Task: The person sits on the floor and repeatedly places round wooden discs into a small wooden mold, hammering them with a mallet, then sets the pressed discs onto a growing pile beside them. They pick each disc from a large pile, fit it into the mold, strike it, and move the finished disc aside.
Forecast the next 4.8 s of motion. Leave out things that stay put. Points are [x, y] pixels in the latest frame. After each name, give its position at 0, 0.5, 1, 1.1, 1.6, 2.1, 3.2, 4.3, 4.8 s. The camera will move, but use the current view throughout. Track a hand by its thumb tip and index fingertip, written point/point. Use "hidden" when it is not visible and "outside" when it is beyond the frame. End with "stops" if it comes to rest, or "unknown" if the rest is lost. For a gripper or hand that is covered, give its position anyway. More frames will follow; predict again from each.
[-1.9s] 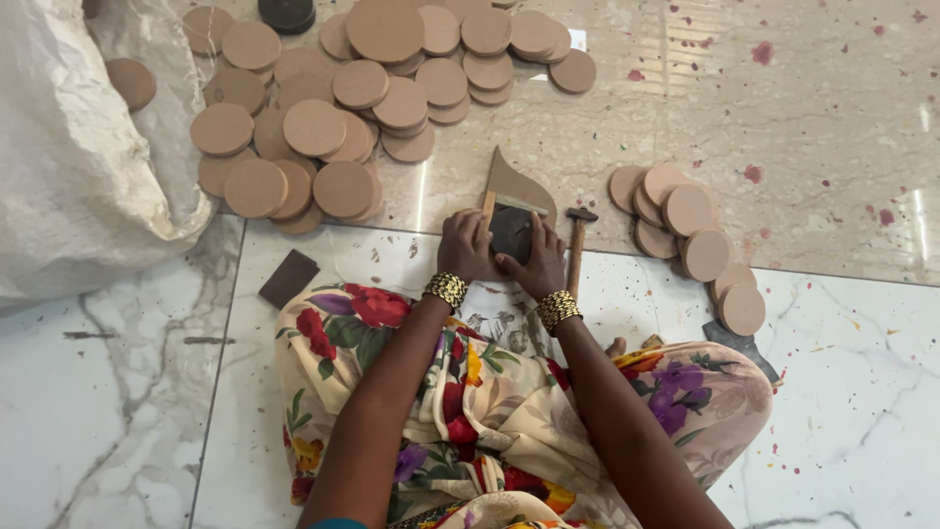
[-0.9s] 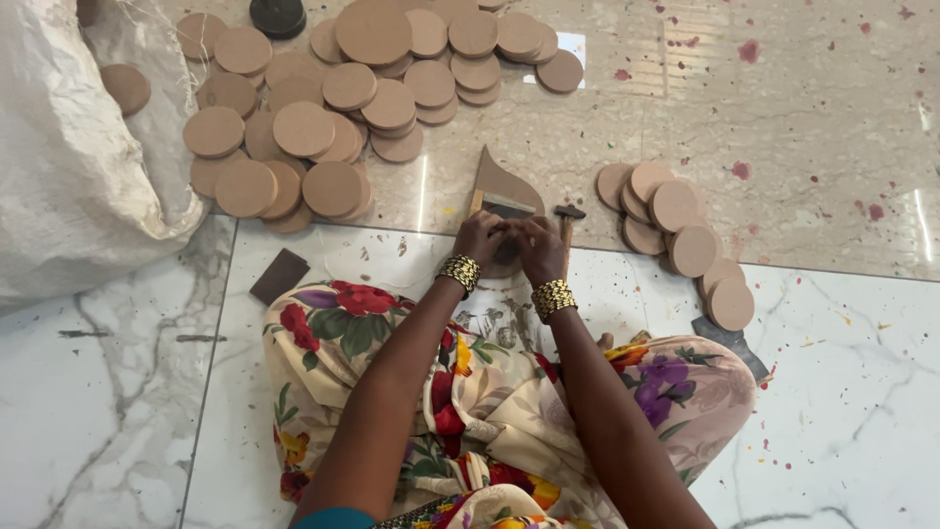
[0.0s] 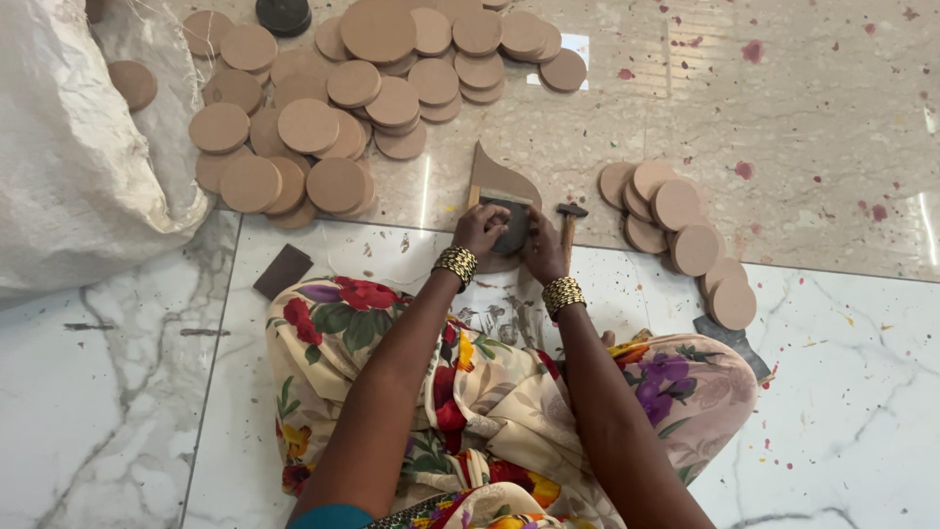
small wooden-handled hammer: [568, 241] [568, 241] [568, 241] [568, 241] [568, 241] [568, 241] [565, 236] [541, 233] [531, 238]
left hand: [513, 224]/[513, 207] [485, 216]/[484, 193] [485, 221]/[485, 193] [486, 221]/[487, 196] [507, 228]/[506, 215] [508, 226]/[503, 212] [510, 219]/[507, 212] stops
right hand: [517, 237]/[524, 190] [517, 234]/[524, 199] [515, 237]/[522, 199] [515, 235]/[522, 198] [516, 238]/[520, 199] [510, 230]/[519, 195] [550, 235]/[572, 220] [539, 260]/[546, 260] [533, 258]/[540, 253]

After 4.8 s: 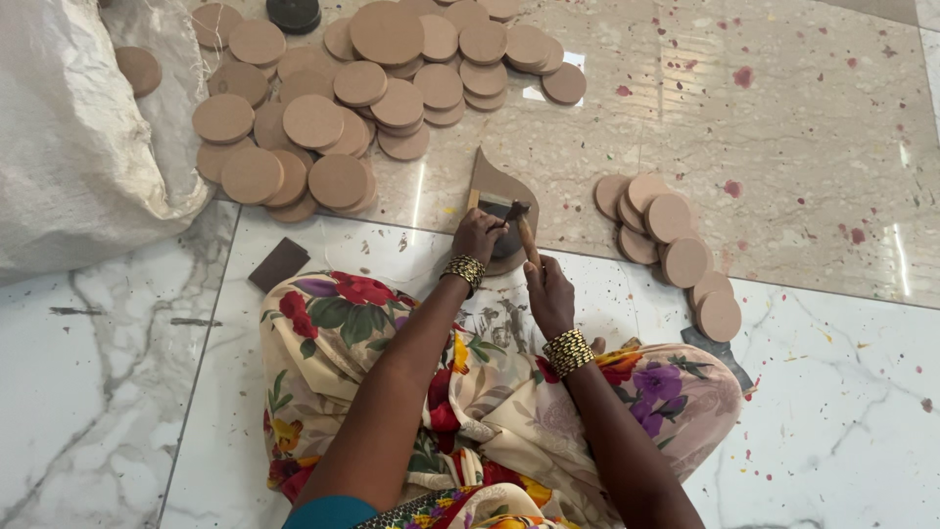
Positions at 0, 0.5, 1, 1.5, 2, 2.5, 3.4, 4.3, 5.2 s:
black round disc template: [501, 231] [501, 231] [501, 231] [501, 231] [498, 232] [494, 231] [483, 230] [525, 227] [524, 247]
small wooden-handled hammer: [527, 242] [543, 228] [552, 228] [570, 210] [564, 226] stops
left hand: [511, 226]/[506, 220] [511, 226]/[506, 220] [510, 227]/[505, 220] [510, 226]/[505, 220] [480, 212]/[485, 200] [473, 220]/[473, 206] [440, 210]/[485, 208] [470, 214]/[494, 207] [437, 207]/[484, 211]
right hand: [528, 263]/[535, 258] [539, 259]/[548, 244] [546, 253]/[551, 244] [565, 210]/[558, 216] [501, 225]/[528, 193] [480, 256]/[501, 211] [476, 253]/[493, 218] [548, 218]/[539, 214] [522, 230]/[530, 214]

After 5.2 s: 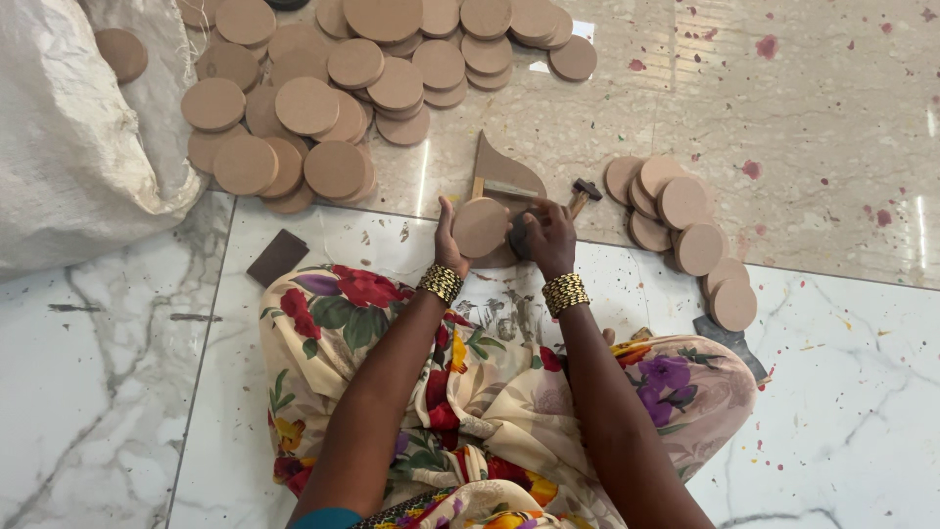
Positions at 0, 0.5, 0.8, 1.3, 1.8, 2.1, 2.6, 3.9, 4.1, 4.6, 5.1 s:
black round disc template: [529, 234] [533, 232] [533, 232] [530, 231] [529, 232] [528, 232] [531, 242] [529, 265] [529, 265] [529, 265] [535, 282]
tan wooden disc: [480, 228] [537, 195] [679, 202] [697, 243] stops
tan wooden disc: [335, 169] [335, 169] [335, 169] [335, 169] [335, 169] [341, 170] [346, 170] [489, 214] [502, 219] stops
tan wooden disc: hidden hidden hidden hidden hidden hidden [361, 185] [376, 209] stops
left hand: [438, 193]/[488, 197] [456, 192]/[487, 195] [460, 193]/[482, 195] [455, 192]/[467, 192] [334, 161]/[303, 200] [342, 169]/[311, 187] [328, 165]/[311, 173] [480, 203]/[470, 189] [497, 209]/[487, 182] [501, 238]/[502, 213] [529, 279]/[525, 236]
right hand: [527, 216]/[535, 199] [561, 192]/[562, 189] [674, 205]/[675, 196] [509, 239]/[538, 197] [505, 245]/[533, 203] [503, 245]/[533, 201] [534, 225]/[551, 209] [537, 222]/[539, 219] [556, 231]/[544, 229] [569, 228]/[570, 210] [561, 226]/[559, 216]

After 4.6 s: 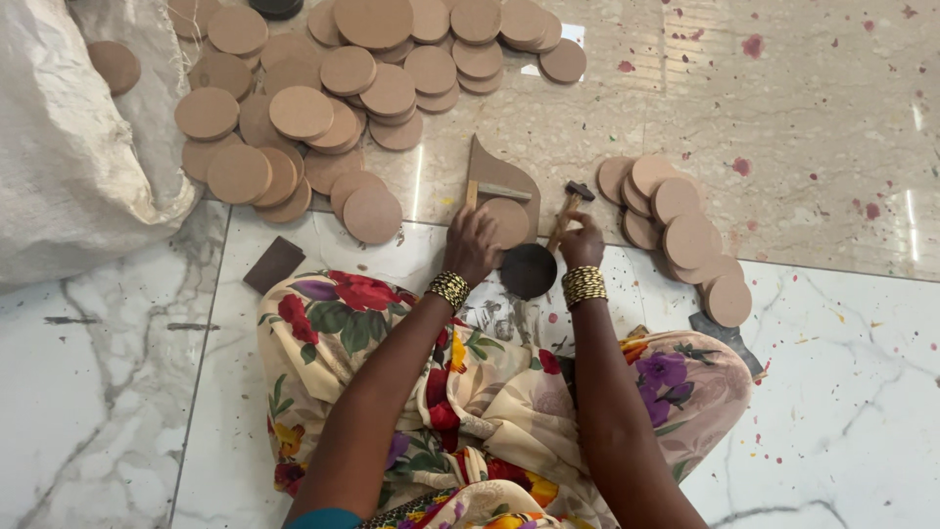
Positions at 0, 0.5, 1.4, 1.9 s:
black round disc template: [527, 270] [532, 284] [498, 218] [503, 224]
thin metal nail: hidden hidden [535, 207] [515, 221]
left hand: [497, 241]/[497, 216] [526, 281]/[520, 239] [486, 216]/[477, 197] [494, 221]/[484, 197]
right hand: [564, 230]/[565, 212] [556, 228]/[554, 218] [539, 208]/[545, 196] [526, 215]/[530, 207]

